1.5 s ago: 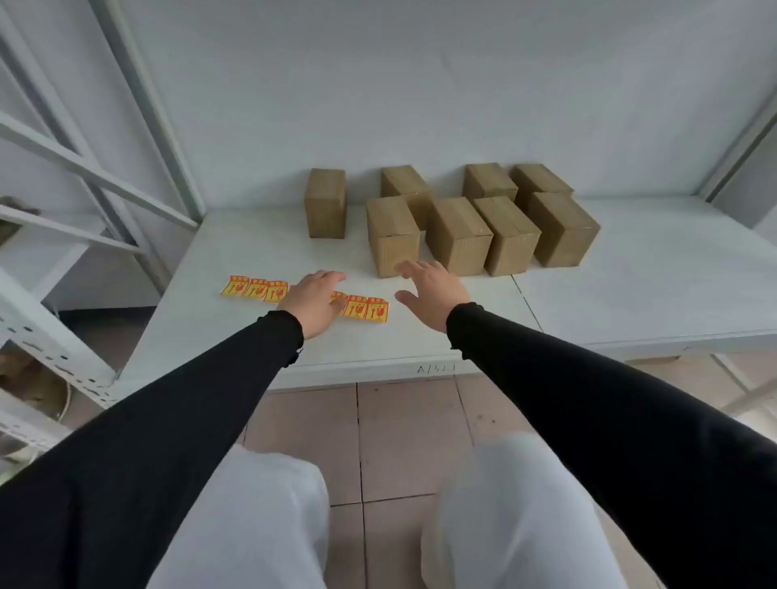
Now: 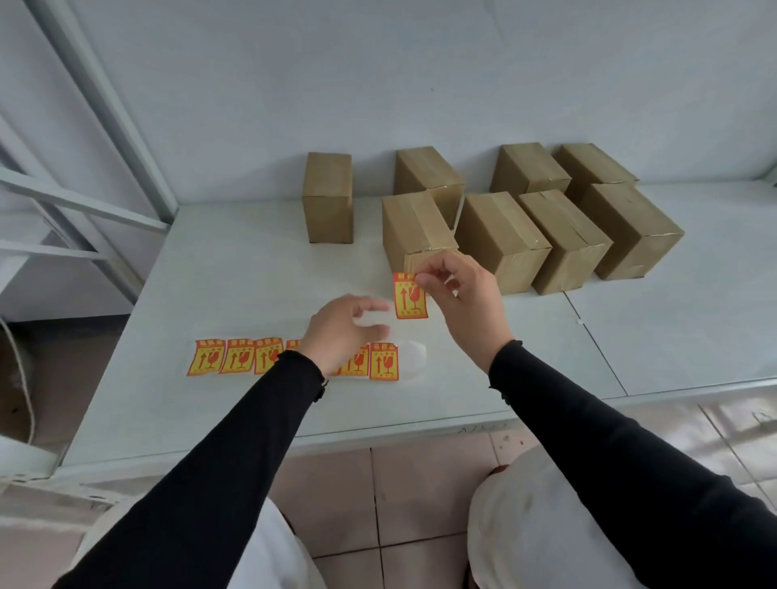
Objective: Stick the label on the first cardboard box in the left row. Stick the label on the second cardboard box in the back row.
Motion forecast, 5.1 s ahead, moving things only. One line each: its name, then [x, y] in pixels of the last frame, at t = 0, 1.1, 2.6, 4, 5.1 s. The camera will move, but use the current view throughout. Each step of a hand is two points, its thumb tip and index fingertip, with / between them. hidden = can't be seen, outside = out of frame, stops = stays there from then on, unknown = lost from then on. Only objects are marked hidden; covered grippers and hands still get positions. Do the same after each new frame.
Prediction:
yellow and red fragile label: [410, 298] [326, 151] [329, 172] stops
yellow and red fragile label: [384, 361] [384, 361] [384, 361] [386, 363] [415, 327]
white backing strip of labels: [301, 356] [301, 356] [301, 356] [308, 364] [310, 369]
left hand: [390, 323]/[394, 312] [317, 165]/[314, 175] [322, 179]/[325, 164] [363, 345]/[360, 344] [365, 334]/[370, 336]
right hand: [422, 276]/[423, 284] [340, 137]/[336, 141] [333, 176]/[342, 158] [395, 365]/[401, 341] [427, 306]/[433, 311]

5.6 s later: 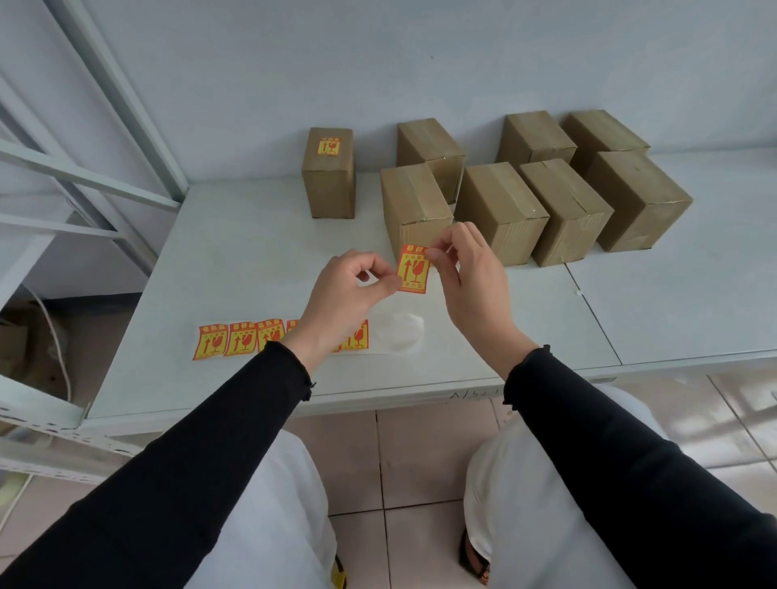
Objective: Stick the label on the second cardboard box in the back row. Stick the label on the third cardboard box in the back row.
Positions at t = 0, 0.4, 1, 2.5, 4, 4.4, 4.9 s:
yellow and red fragile label: [414, 268] [441, 210] [438, 113] [431, 142] stops
white backing strip of labels: [306, 336] [306, 336] [306, 336] [306, 336] [306, 336] [324, 346] [328, 344]
left hand: [401, 275]/[396, 280] [431, 217]/[425, 222] [435, 119]/[430, 122] [432, 142]/[421, 133] [338, 328]/[338, 307] [336, 318]/[340, 330] [345, 308]/[349, 319]
right hand: [434, 246]/[438, 255] [461, 189]/[462, 186] [454, 89]/[449, 92] [437, 130]/[438, 123] [380, 328]/[379, 315] [381, 334]/[377, 318] [377, 318]/[378, 317]

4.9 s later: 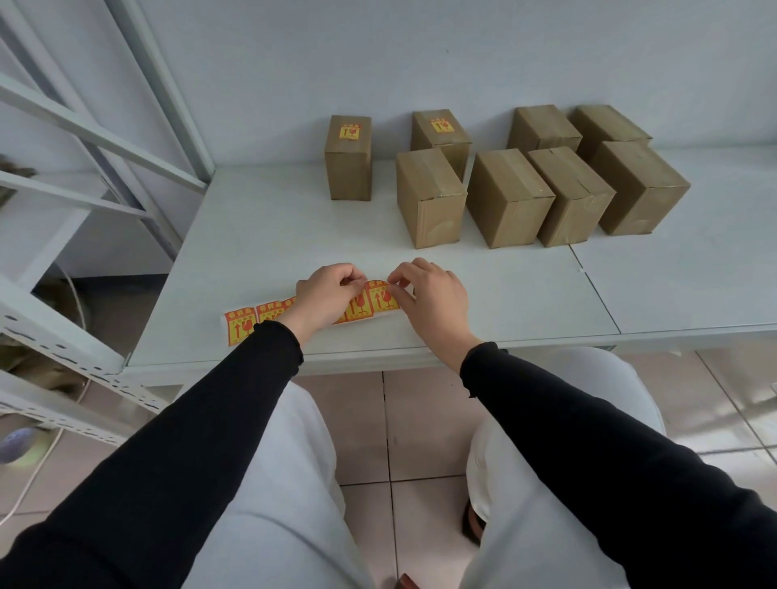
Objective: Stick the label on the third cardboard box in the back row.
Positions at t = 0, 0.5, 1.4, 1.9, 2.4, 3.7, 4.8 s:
yellow and red fragile label: [382, 296] [392, 283] [535, 147] [557, 97] [549, 116] stops
white backing strip of labels: [346, 308] [348, 309] [386, 298] stops
left hand: [363, 275]/[366, 286] [366, 281]/[368, 278] [533, 155]/[524, 158] [552, 105]/[549, 106] [543, 124]/[542, 124] [546, 123]/[540, 115] [475, 139]/[481, 144]
right hand: [393, 284]/[393, 284] [412, 267]/[408, 277] [557, 122]/[552, 133] [570, 75]/[570, 81] [561, 97]/[559, 102] [553, 118]/[557, 110] [551, 140]/[539, 130]

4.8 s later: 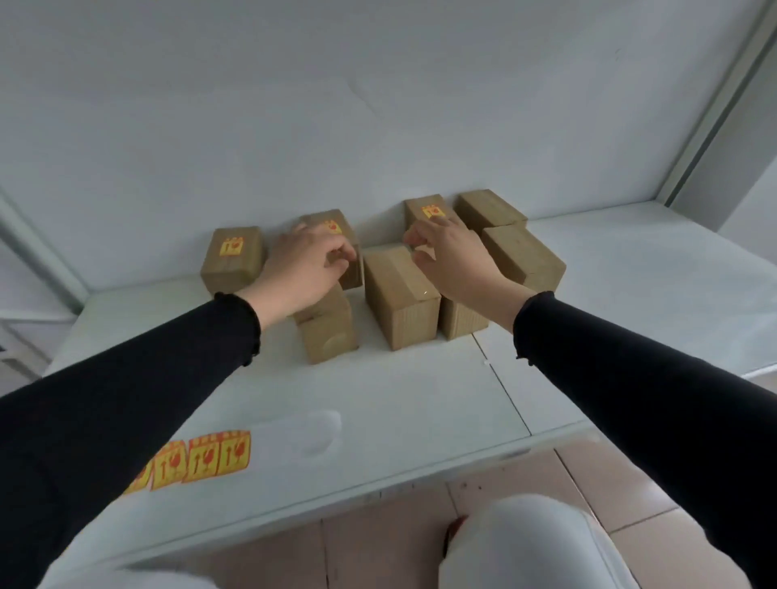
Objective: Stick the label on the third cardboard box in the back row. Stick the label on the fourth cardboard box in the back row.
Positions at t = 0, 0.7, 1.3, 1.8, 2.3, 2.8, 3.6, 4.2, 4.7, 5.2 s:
yellow and red fragile label: [234, 452] [234, 452] [261, 456] [266, 435] [338, 339] [471, 244] [499, 192] [494, 204] stops
white backing strip of labels: [228, 453] [228, 453] [247, 454] [240, 446] [259, 446] stops
left hand: [344, 256]/[353, 258] [212, 464]/[209, 432] [229, 437]/[233, 447] [225, 431]/[225, 441] [289, 350]/[295, 357] [459, 254]/[454, 257] [493, 198]/[493, 198] [485, 210]/[483, 214] [487, 211]/[478, 210] [492, 206]/[483, 206]
right hand: [419, 250]/[408, 240] [256, 451]/[257, 424] [264, 443]/[265, 438] [279, 418]/[274, 428] [350, 324]/[347, 319] [484, 229]/[485, 233] [507, 179]/[506, 181] [501, 194]/[497, 194] [495, 199]/[495, 197] [497, 201]/[496, 195]

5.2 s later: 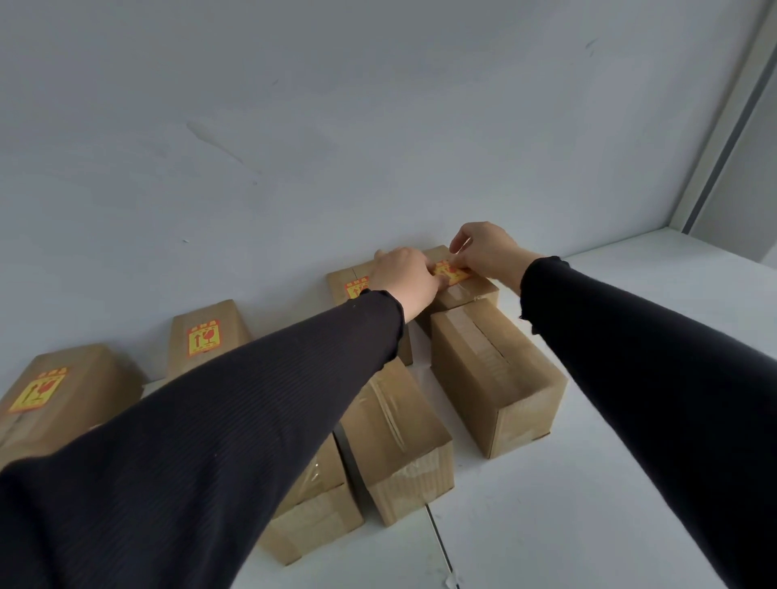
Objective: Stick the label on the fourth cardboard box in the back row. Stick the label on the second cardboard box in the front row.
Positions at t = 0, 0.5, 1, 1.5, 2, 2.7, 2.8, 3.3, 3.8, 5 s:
yellow and red fragile label: outside outside outside outside outside outside outside outside outside [50, 535]
left hand: [446, 271]/[436, 269] [439, 272]/[431, 264] [313, 297]/[317, 276] outside outside outside outside outside outside [4, 578]/outside
right hand: [455, 259]/[453, 251] [468, 270]/[457, 258] [422, 268]/[402, 263] outside outside outside outside outside outside [76, 487]/[68, 487]

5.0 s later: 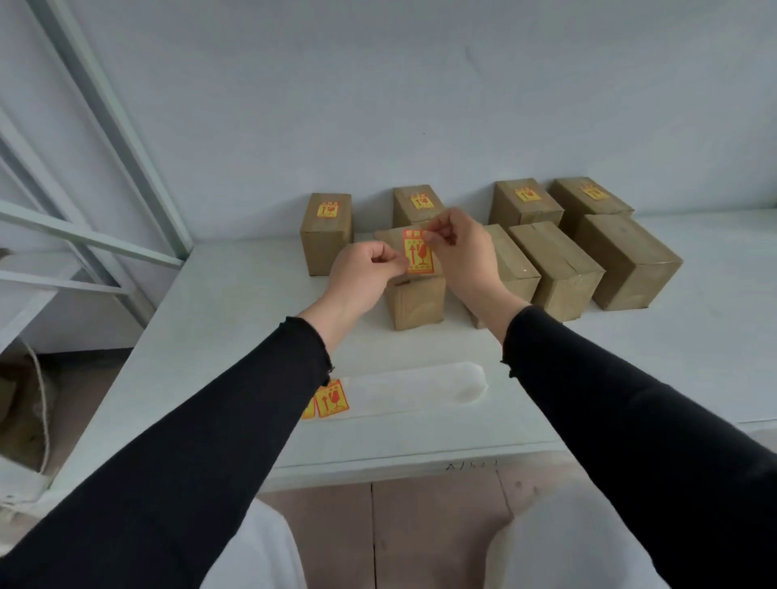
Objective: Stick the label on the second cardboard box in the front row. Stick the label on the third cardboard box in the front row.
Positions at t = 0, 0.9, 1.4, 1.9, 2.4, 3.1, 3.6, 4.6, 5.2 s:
yellow and red fragile label: [330, 397] [330, 397] [330, 397] [330, 397] [330, 397] [330, 397] [342, 406] [474, 299] [507, 240]
white backing strip of labels: [376, 392] [376, 392] [376, 392] [376, 392] [376, 392] [373, 393] [387, 402] [403, 405] [403, 405]
left hand: [410, 258]/[408, 267] [405, 258]/[398, 260] [408, 254]/[401, 239] [404, 256]/[404, 242] [367, 261]/[367, 246] [299, 394]/[299, 372] [318, 387]/[316, 399] [466, 301]/[459, 305] [501, 245]/[498, 250]
right hand: [431, 233]/[431, 231] [419, 234]/[419, 235] [424, 233]/[423, 227] [424, 256]/[429, 237] [445, 245]/[436, 235] [340, 396]/[346, 377] [357, 387]/[353, 389] [491, 273]/[491, 278] [514, 221]/[515, 221]

